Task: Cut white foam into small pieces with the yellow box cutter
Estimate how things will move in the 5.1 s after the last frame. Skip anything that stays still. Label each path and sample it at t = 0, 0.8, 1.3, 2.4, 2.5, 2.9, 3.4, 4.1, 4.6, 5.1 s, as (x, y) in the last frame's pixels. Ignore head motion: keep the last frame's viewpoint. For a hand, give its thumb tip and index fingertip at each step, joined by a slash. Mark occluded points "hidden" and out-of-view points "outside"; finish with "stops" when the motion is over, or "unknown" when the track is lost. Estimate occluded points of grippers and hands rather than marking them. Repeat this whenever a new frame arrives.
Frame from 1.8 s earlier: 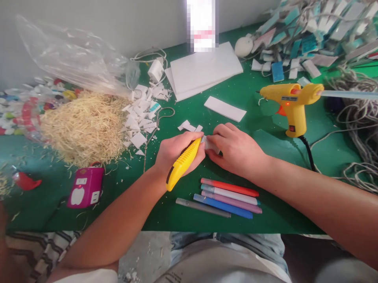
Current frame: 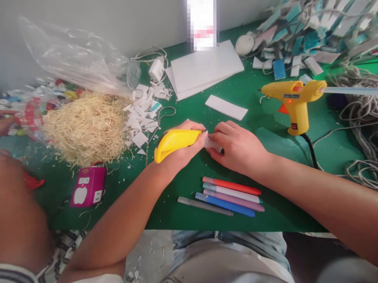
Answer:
yellow box cutter: (177, 141) (198, 101) (169, 147) (178, 158) (178, 158) (180, 162) (179, 166) (179, 156) (181, 162) (172, 159)
left hand: (204, 132)/(204, 130) (212, 123)/(207, 124) (198, 136)/(196, 128) (202, 140)/(204, 135) (202, 139)/(204, 136) (203, 141)/(205, 137) (202, 144)/(206, 141) (205, 141)/(206, 132) (204, 142)/(207, 140) (198, 137)/(198, 131)
right hand: (211, 146)/(212, 145) (211, 145)/(211, 145) (212, 143)/(213, 141) (212, 143)/(213, 140) (212, 144)/(212, 141) (212, 143)/(212, 142) (212, 143)/(212, 142) (213, 143)/(213, 141) (213, 142)/(213, 141) (214, 141)/(215, 138)

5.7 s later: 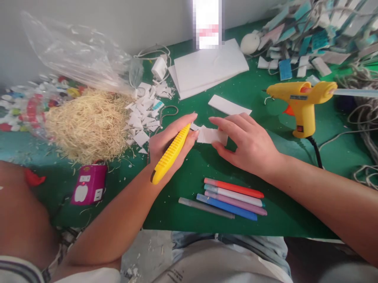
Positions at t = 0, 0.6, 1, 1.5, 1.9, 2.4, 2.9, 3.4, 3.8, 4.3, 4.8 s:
yellow box cutter: (172, 153) (167, 148) (164, 143) (170, 143) (164, 159) (178, 152) (176, 152) (181, 153) (185, 151) (187, 153) (183, 156)
short white foam strip: (211, 137) (209, 138) (208, 138) (210, 139) (216, 139) stops
left hand: (197, 133)/(194, 117) (195, 131)/(195, 116) (194, 130)/(193, 116) (204, 132)/(198, 119) (189, 134)/(194, 123) (205, 138)/(204, 133) (202, 137)/(205, 130) (207, 140)/(207, 133) (208, 135)/(211, 130) (210, 136)/(214, 133) (207, 137)/(211, 138)
right hand: (219, 140)/(207, 122) (215, 142)/(206, 124) (215, 144)/(205, 126) (215, 145)/(201, 120) (220, 143)/(212, 133) (219, 145)/(217, 141) (217, 145)/(211, 135) (216, 145)/(210, 132) (215, 144)/(214, 142) stops

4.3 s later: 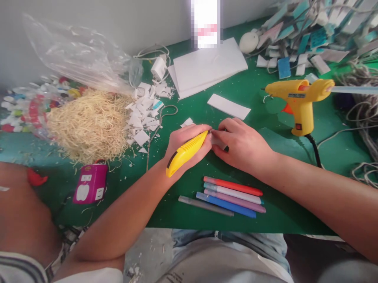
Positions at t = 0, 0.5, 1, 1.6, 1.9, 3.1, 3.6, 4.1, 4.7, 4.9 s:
yellow box cutter: (187, 152) (183, 154) (178, 159) (175, 152) (178, 149) (176, 155) (166, 146) (154, 142) (175, 147) (176, 146)
short white foam strip: (218, 141) (216, 139) (215, 138) (216, 140) (216, 140) (215, 138) (208, 135) (215, 133) (219, 138) (219, 138)
left hand: (209, 134)/(213, 132) (206, 136)/(210, 136) (203, 139)/(208, 140) (204, 133)/(207, 128) (205, 132)/(208, 128) (202, 134)/(202, 128) (200, 130)/(196, 117) (192, 125)/(188, 112) (190, 129)/(193, 119) (189, 129)/(193, 119)
right hand: (214, 142)/(214, 141) (213, 142)/(213, 141) (213, 143)/(212, 139) (214, 142)/(207, 121) (214, 142)/(206, 121) (216, 142)/(212, 135) (213, 142)/(201, 125) (219, 138)/(206, 128) (218, 141)/(212, 130) (215, 143)/(211, 130)

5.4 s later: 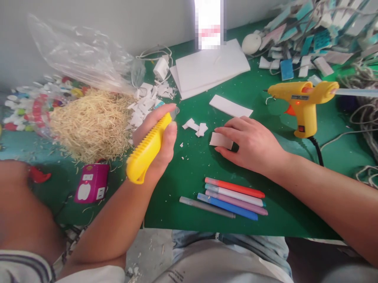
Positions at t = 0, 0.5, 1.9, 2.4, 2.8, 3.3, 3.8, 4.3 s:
yellow box cutter: hidden hidden (154, 154) (155, 153) (158, 150) (160, 147) (156, 152) (156, 152)
right hand: (218, 145)/(214, 135) (221, 187)/(202, 200) (222, 190)/(206, 195) (223, 187)/(210, 194) (217, 152)/(210, 131) (222, 143)/(213, 132) (220, 144)/(215, 131) (220, 143)/(220, 137)

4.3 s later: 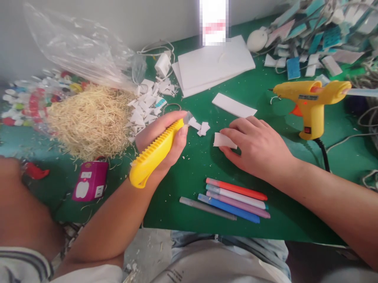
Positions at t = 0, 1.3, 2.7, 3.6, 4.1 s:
yellow box cutter: (157, 151) (169, 156) (216, 178) (203, 168) (203, 167)
short white foam strip: (224, 141) (219, 140) (217, 138) (221, 139) (221, 139)
left hand: (186, 125)/(186, 115) (201, 138)/(198, 128) (218, 158)/(228, 149) (217, 156)/(222, 143) (216, 155)/(223, 142)

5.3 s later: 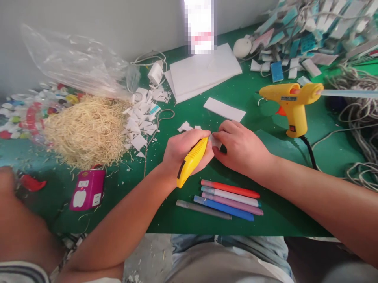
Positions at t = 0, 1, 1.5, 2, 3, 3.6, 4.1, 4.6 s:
yellow box cutter: (193, 160) (172, 153) (171, 154) (181, 159) (174, 158) (186, 162) (194, 164) (194, 159)
short white foam strip: (216, 141) (205, 136) (205, 138) (204, 138) (217, 141) stops
left hand: (208, 141)/(211, 137) (194, 135)/(191, 121) (196, 140)/(191, 117) (207, 151)/(198, 122) (192, 144)/(192, 130) (203, 148)/(208, 139) (206, 152)/(212, 141) (216, 144)/(216, 137)
right hand: (214, 144)/(215, 144) (211, 143)/(205, 132) (209, 148)/(201, 133) (211, 148)/(200, 131) (220, 144)/(216, 137) (218, 143)/(211, 129) (217, 142)/(216, 138) (217, 143)/(218, 141)

